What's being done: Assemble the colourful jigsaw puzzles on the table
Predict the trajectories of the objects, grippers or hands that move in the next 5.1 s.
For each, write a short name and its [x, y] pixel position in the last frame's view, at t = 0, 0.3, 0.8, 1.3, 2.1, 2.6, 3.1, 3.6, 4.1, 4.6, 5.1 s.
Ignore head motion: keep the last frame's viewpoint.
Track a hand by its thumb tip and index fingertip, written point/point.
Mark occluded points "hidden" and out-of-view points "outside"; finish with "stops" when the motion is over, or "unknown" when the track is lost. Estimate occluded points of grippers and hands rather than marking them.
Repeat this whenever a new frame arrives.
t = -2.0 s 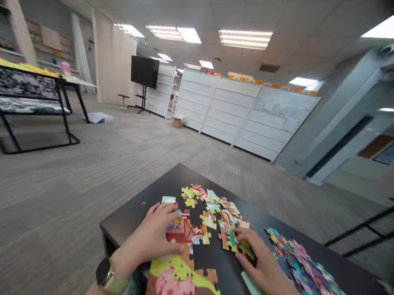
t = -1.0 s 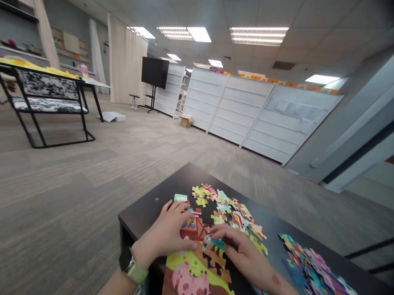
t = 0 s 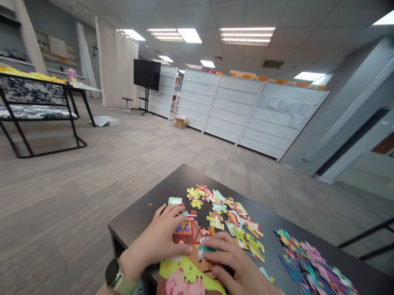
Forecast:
puzzle piece with white fence post: [215, 220] [215, 220] [215, 220] [215, 220] [215, 220] [215, 220] [215, 220] [215, 217] [242, 280] outside outside
left hand: [189, 255]/[193, 223] [188, 254]/[194, 222] [189, 252]/[193, 222] [189, 252]/[194, 221] [189, 253]/[193, 221] [189, 253]/[194, 221] [190, 253]/[193, 222] [190, 255]/[192, 224] [190, 253]/[193, 222] [189, 246]/[193, 221] [188, 246]/[193, 221]
right hand: [215, 270]/[202, 257] [221, 266]/[205, 258] [214, 275]/[206, 273] [216, 270]/[203, 265] [217, 268]/[205, 264] [217, 266]/[204, 264] [237, 226]/[223, 218] [219, 222]/[216, 219] [251, 275]/[243, 277] [243, 278]/[242, 279] outside/[234, 281]

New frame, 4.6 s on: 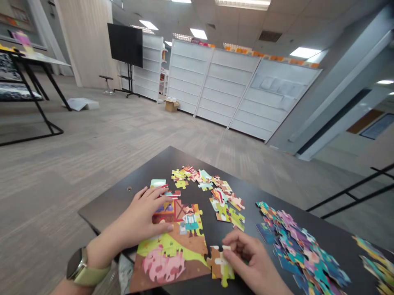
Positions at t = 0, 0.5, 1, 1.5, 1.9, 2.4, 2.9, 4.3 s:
puzzle piece with white fence post: [220, 265] [214, 268] [218, 256] [214, 254] [213, 261] stops
plain mint puzzle piece: [241, 255] [241, 255] [251, 255] [261, 256] [268, 256] [285, 275] stops
green grass puzzle piece: [236, 218] [236, 218] [236, 218] [236, 218] [236, 218] [237, 219] [249, 229] hidden
left hand: [171, 224]/[176, 201] [169, 224]/[175, 201] [172, 224]/[176, 200] [197, 250]/[208, 234] [202, 261]/[209, 267] [193, 265]/[205, 250] [197, 270]/[209, 249] [205, 275]/[210, 251]
right hand: [221, 247]/[221, 247] [225, 269]/[212, 251] [216, 267]/[214, 250] [223, 239]/[225, 236] [254, 259]/[253, 243] [246, 232]/[238, 218] [246, 231]/[241, 212] [241, 232]/[247, 236]

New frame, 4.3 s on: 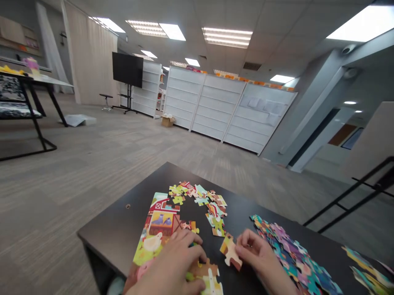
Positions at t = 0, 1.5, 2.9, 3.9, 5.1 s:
puzzle piece with white picket fence: hidden hidden hidden [157, 201] [223, 281]
cream and brown spotted edge puzzle piece: [231, 251] [239, 269] [239, 269] hidden hidden
left hand: [202, 292]/[207, 267] [204, 291]/[207, 265] [204, 267]/[207, 262] [153, 207]/[158, 188] [190, 280]/[196, 244]
right hand: [235, 245]/[241, 249] [223, 219]/[207, 204] [215, 217]/[211, 206] [208, 200]/[207, 203] [228, 277]/[219, 264]

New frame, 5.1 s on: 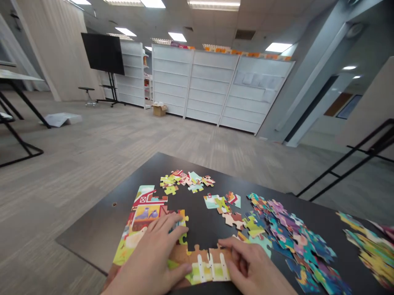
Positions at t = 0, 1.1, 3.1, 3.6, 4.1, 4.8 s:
corner puzzle piece with fence: hidden hidden [199, 188] [199, 188] [200, 200] [207, 259]
left hand: [185, 269]/[190, 232] [197, 278]/[203, 274] unknown
right hand: [225, 260]/[216, 247] [220, 283]/[207, 262] [204, 175]/[199, 173] [206, 192]/[201, 179] [201, 202]/[206, 200] [212, 252]/[222, 259]

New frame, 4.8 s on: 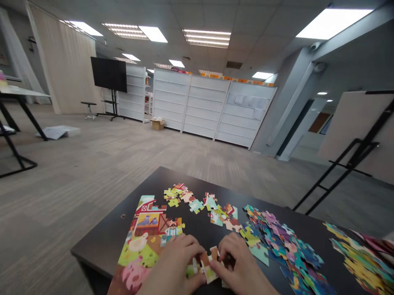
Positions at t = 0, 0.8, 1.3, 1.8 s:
corner puzzle piece with fence: [210, 264] [242, 265] [235, 262] [233, 262]
left hand: [202, 283]/[207, 261] [211, 287]/[209, 258] [211, 284]/[204, 267] [205, 283]/[200, 264]
right hand: [214, 260]/[223, 266] [247, 278]/[233, 266] [236, 274]/[223, 263] [239, 277]/[222, 267]

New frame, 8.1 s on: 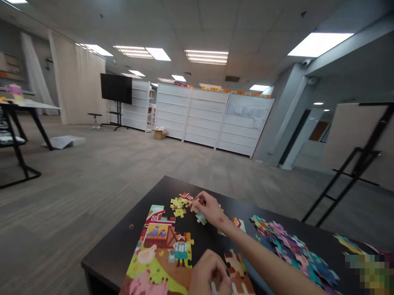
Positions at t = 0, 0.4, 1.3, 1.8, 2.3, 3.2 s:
puzzle piece with cow body: [196, 205] [221, 249] [215, 265] [216, 268] stops
pink and brown cow puzzle piece: hidden hidden [252, 238] [252, 238] [245, 240] [221, 242]
left hand: [225, 265]/[222, 279] [221, 256]/[222, 245] [213, 272]/[225, 265] unknown
right hand: [197, 206]/[197, 203] [227, 251]/[217, 234] [237, 264]/[228, 256] [253, 228]/[245, 220] [252, 248]/[247, 243] [222, 238]/[216, 236]

